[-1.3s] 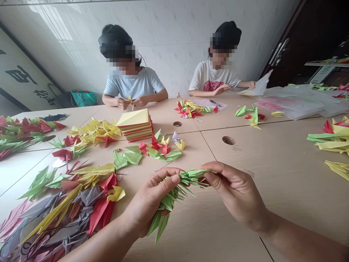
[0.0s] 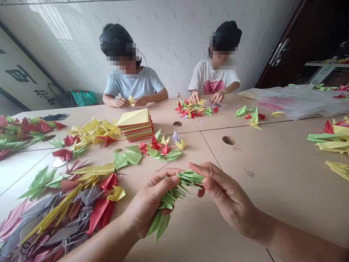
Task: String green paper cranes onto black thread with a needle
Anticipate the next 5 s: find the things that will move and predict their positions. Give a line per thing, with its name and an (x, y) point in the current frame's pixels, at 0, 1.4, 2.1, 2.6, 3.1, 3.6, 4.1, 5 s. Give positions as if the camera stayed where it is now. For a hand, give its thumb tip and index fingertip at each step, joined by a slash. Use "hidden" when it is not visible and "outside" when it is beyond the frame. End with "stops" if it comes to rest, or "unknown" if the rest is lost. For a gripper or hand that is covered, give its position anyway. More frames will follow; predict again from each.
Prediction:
green paper crane string: (176, 188) (179, 182) (182, 179) (182, 178) (182, 177) (177, 172) (179, 183) (180, 183)
left hand: (180, 176)/(182, 178) (175, 167)/(181, 176) (171, 164)/(170, 174) (174, 167)/(170, 175) (167, 160)/(165, 173) (162, 159)/(166, 170) (177, 169)/(175, 178) (177, 168)/(180, 180)
right hand: (204, 180)/(189, 163) (200, 172)/(197, 164) (209, 171)/(205, 162) (207, 174)/(206, 164) (206, 176)/(203, 168) (208, 164)/(206, 157) (202, 176)/(199, 168) (197, 174)/(197, 167)

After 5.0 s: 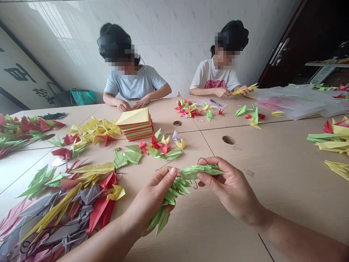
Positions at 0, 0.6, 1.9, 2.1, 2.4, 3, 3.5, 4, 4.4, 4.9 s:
green paper crane string: (180, 182) (182, 175) (184, 174) (184, 174) (183, 176) (183, 177) (183, 180) (184, 180) (181, 177) (183, 181)
left hand: (178, 167)/(180, 179) (170, 164)/(168, 170) (168, 163)/(173, 169) (168, 164)/(172, 169) (169, 164)/(169, 170) (171, 165)/(169, 172) (175, 166)/(177, 173) (184, 174)/(182, 174) (177, 168)/(176, 175) (184, 175)/(183, 177)
right hand: (198, 173)/(198, 166) (206, 169)/(206, 161) (204, 164)/(205, 160) (206, 164)/(205, 159) (204, 167)/(204, 162) (200, 169)/(199, 165) (197, 169)/(197, 166) (191, 181)/(188, 171) (196, 176)/(194, 151) (193, 182)/(179, 173)

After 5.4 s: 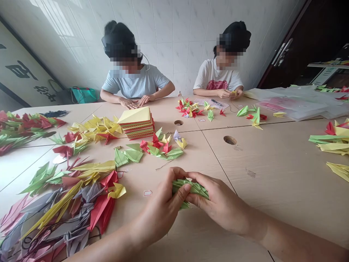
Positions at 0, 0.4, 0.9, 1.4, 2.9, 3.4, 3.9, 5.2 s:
green paper crane string: (190, 190) (192, 186) (190, 174) (189, 174) (190, 176) (190, 174) (191, 180) (193, 167)
left hand: (190, 182)/(188, 178) (188, 179)/(183, 164) (181, 170)/(180, 175) (176, 163)/(177, 169) (184, 172)/(184, 171) (179, 170)/(181, 170) (184, 178)/(186, 181) (181, 175)/(181, 166)
right hand: (186, 193)/(178, 178) (189, 185)/(188, 188) (196, 173)/(194, 174) (197, 177)/(195, 178) (194, 178)/(194, 183) (194, 175)/(194, 179) (192, 180)/(192, 184) (197, 167)/(197, 174)

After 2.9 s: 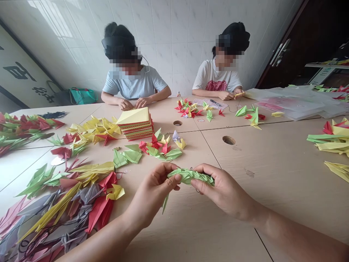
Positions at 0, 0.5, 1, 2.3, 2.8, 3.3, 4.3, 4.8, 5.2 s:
green paper crane string: (189, 177) (188, 175) (190, 181) (191, 167) (191, 166) (191, 165) (187, 180) (188, 174) (188, 177)
left hand: (182, 173)/(182, 172) (177, 171)/(179, 171) (182, 178)/(185, 181) (180, 176)/(180, 167) (171, 169)/(174, 165) (175, 176)/(177, 161) (174, 167)/(173, 188) (170, 179)/(176, 182) (175, 167)/(172, 181)
right hand: (192, 179)/(193, 183) (193, 176)/(193, 180) (191, 181)/(191, 185) (195, 167)/(195, 174) (195, 169)/(197, 175) (196, 167)/(196, 172) (191, 181)/(190, 184) (192, 176)/(191, 180) (191, 180)/(194, 186)

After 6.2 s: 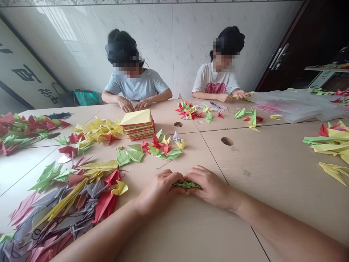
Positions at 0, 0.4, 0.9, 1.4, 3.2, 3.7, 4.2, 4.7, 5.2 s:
green paper crane string: (187, 185) (185, 188) (175, 200) (172, 195) (244, 138) (244, 138) (244, 138) hidden hidden
loose green paper crane string: (50, 177) (50, 177) (50, 177) (50, 177) (50, 177) (50, 177) (50, 177) (50, 177) (41, 172)
left hand: (184, 187)/(184, 185) (183, 189)/(181, 194) (181, 200)/(185, 180) (149, 168)/(158, 158) unknown
right hand: (184, 191)/(182, 184) (183, 191)/(183, 186) (178, 199)/(181, 198) (179, 192)/(183, 194) (283, 147)/(284, 147) (276, 150)/(273, 148) (194, 204)/(184, 186) (204, 190)/(196, 176) (204, 189)/(197, 176)

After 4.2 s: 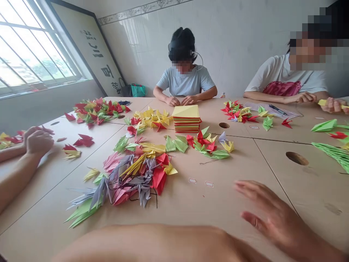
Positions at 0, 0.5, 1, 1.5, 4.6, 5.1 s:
loose green paper crane string: (124, 145) (124, 145) (126, 139) (129, 128) hidden hidden
right hand: (244, 210)/(235, 187) (254, 201)/(246, 182) stops

